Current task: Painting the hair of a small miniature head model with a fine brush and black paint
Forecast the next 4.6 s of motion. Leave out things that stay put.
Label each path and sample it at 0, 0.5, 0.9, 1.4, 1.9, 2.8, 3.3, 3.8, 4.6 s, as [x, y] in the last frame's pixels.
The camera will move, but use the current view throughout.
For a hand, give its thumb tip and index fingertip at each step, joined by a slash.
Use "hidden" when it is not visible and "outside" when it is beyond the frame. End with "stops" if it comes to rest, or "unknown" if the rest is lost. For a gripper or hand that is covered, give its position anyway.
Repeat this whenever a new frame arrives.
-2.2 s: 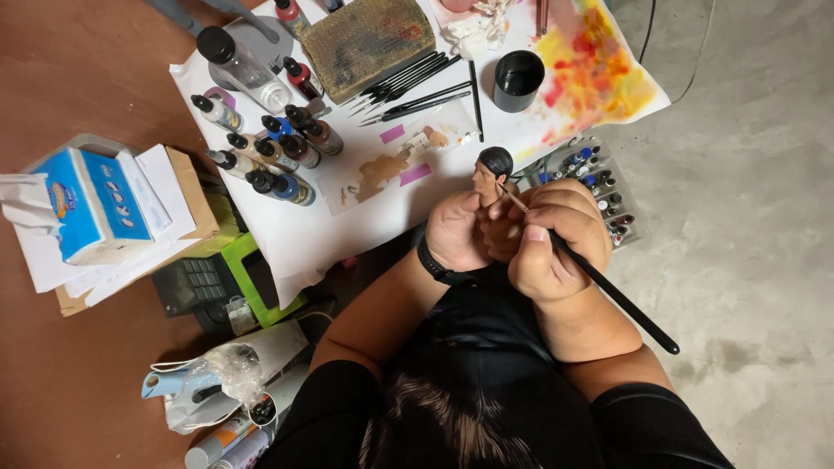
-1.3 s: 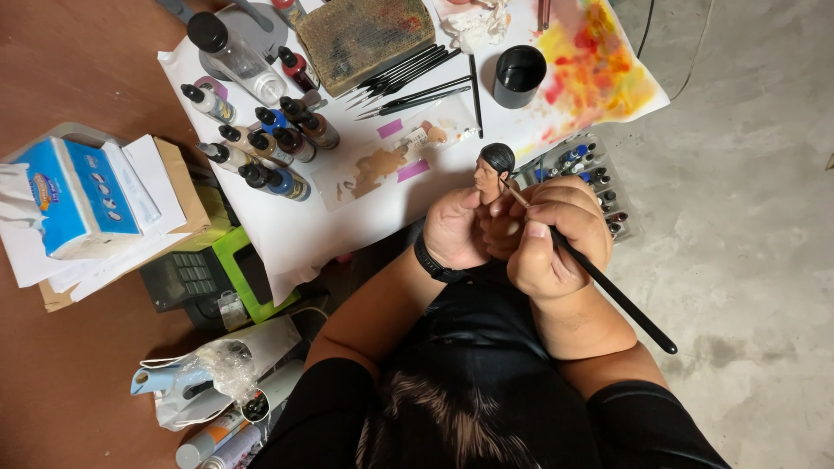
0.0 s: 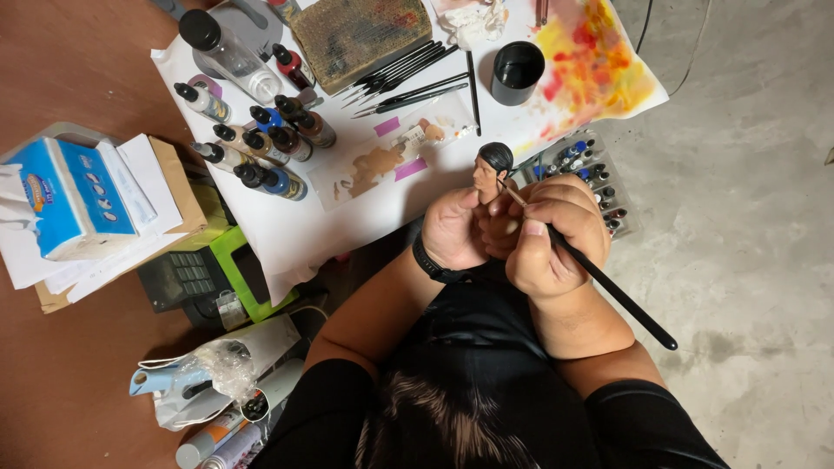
miniature head model on a stick: [491, 172] [491, 173] [491, 171] [493, 171] [496, 160] [466, 143] [499, 183] [500, 191] [486, 174]
long black fine paintbrush: [589, 266] [588, 266] [589, 265] [593, 262] [621, 232] [655, 228] [646, 271] [639, 277] [646, 243]
left hand: [472, 191]/[493, 207] [472, 194]/[493, 208] [472, 192]/[491, 209] [475, 193]/[494, 208] [480, 183]/[504, 189] [459, 164]/[485, 177] [486, 211]/[517, 220] [486, 221]/[520, 225] [484, 203]/[511, 201]
right hand: [531, 215]/[527, 210] [533, 215]/[530, 212] [531, 214]/[527, 212] [536, 211]/[531, 209] [571, 202]/[563, 199] [609, 200]/[608, 196] [583, 231]/[579, 227] [579, 233]/[574, 229] [596, 208]/[596, 201]

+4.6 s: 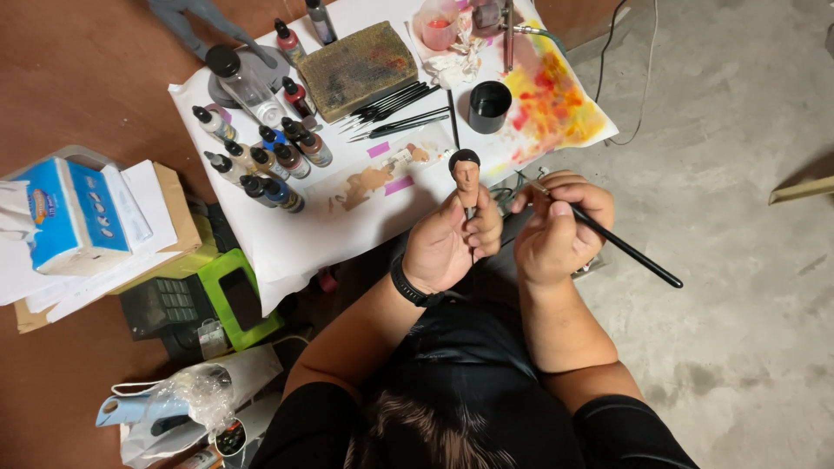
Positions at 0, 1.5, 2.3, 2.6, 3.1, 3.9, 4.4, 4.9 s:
miniature head model on a stick: [465, 176] [363, 175] [349, 167] [348, 171] [349, 171] [351, 170] [359, 174] [374, 175]
long black fine paintbrush: [602, 231] [448, 247] [436, 245] [436, 247] [435, 248] [437, 251] [439, 251] [446, 254]
left hand: [464, 201]/[487, 201] [381, 200]/[398, 173] [368, 189]/[382, 168] [366, 192]/[380, 174] [364, 193]/[380, 178] [368, 192]/[382, 177] [372, 195]/[391, 180] [384, 193]/[408, 186]
right hand: [559, 201]/[559, 197] [427, 222]/[425, 222] [424, 219]/[423, 226] [424, 221]/[423, 230] [422, 224]/[421, 230] [424, 227]/[422, 233] stops

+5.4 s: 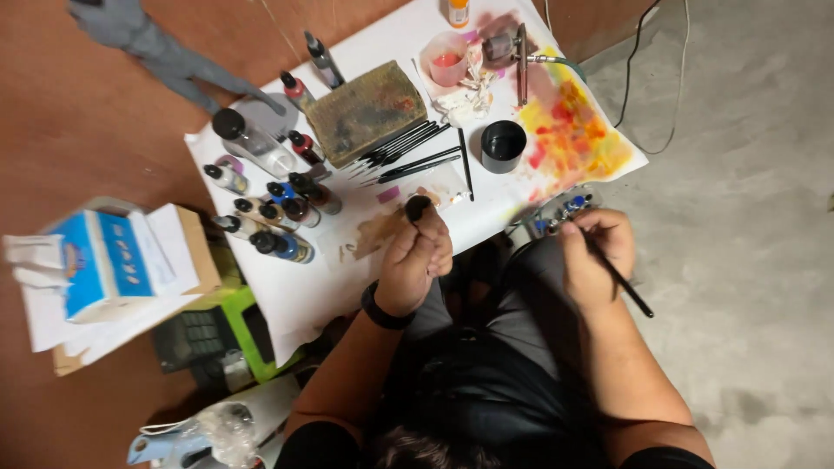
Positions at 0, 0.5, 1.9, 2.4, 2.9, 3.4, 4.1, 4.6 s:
miniature head model on a stick: [421, 214] [437, 215] [446, 251] [445, 240] [443, 199] [460, 210] [434, 207] [439, 205]
long black fine paintbrush: [605, 263] [583, 165] [551, 162] [545, 149] [575, 202] [575, 230] [600, 248] [547, 230]
black cup: [502, 146] [502, 146] [511, 178] [500, 162] [517, 203] [517, 218] [489, 209] [493, 210]
left hand: [428, 230]/[441, 232] [443, 228]/[454, 227] [459, 265]/[468, 254] [452, 245]/[465, 261] [492, 220]/[467, 212] [508, 239]/[485, 209] [482, 229]/[462, 202] [483, 233]/[462, 205]
right hand: [573, 221]/[584, 223] [555, 157]/[561, 153] [503, 201]/[537, 163] [505, 194]/[535, 140] [500, 239]/[559, 211] [498, 245]/[556, 236] [579, 249]/[572, 238] [519, 226]/[523, 225]

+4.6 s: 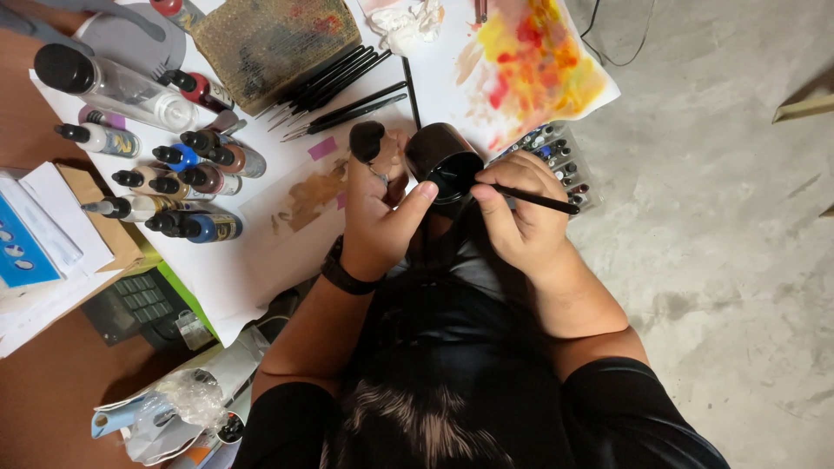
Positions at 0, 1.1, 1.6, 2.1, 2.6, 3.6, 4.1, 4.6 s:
miniature head model on a stick: [369, 143] [373, 128] [378, 115] [381, 129] [404, 144] [444, 197] [452, 195] [453, 197]
long black fine paintbrush: [508, 191] [555, 202] [499, 135] [530, 84] [514, 83] [583, 230] [613, 203] [605, 193]
black cup: [444, 163] [446, 152] [453, 153] [485, 96] [458, 89] stops
left hand: [427, 185]/[400, 145] [429, 164]/[403, 125] [435, 150]/[418, 128] [392, 157]/[407, 155] [402, 175]/[436, 172] [442, 235]/[477, 241] [449, 230]/[479, 243] [451, 232]/[478, 243]
right hand: [475, 184]/[479, 179] [524, 197]/[512, 182] [437, 195]/[481, 131] [463, 121]/[518, 58] [444, 126]/[507, 50] [561, 228]/[580, 209] [575, 187]/[562, 183] [563, 176]/[552, 177]

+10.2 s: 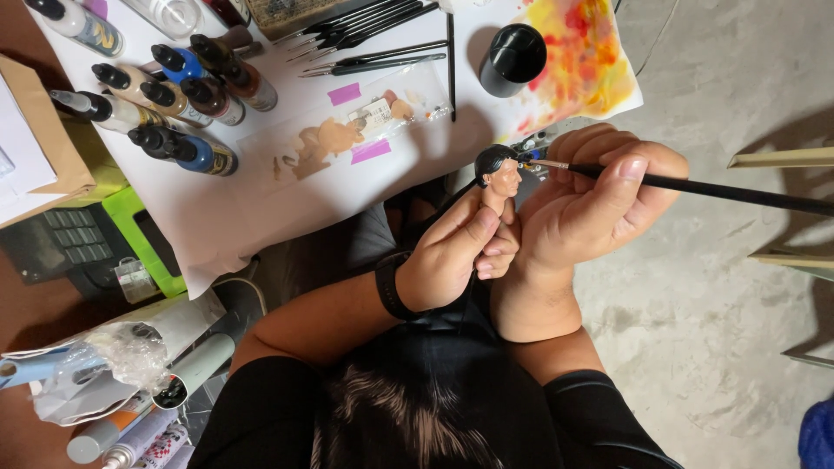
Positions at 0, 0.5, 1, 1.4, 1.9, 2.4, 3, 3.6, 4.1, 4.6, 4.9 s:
long black fine paintbrush: [682, 185] [684, 185] [689, 201] [695, 203] [687, 185] [685, 180] [695, 211] [654, 264] [657, 230] [649, 215] [653, 214]
left hand: [491, 208]/[501, 229] [492, 209]/[504, 230] [488, 209]/[503, 231] [485, 212]/[505, 234] [486, 209]/[502, 231] [488, 207]/[503, 230] [483, 210]/[501, 230] [481, 222]/[499, 232] [487, 216]/[511, 209] [484, 212]/[506, 211] [485, 213]/[506, 215]
right hand: [637, 161]/[613, 166] [639, 161]/[615, 169] [654, 175]/[625, 179] [649, 174]/[620, 181] [632, 157]/[612, 162] [630, 152]/[608, 161] [651, 187]/[623, 182] [621, 230]/[609, 221] [610, 198]/[600, 198] [603, 187]/[595, 185] [605, 184]/[595, 182]

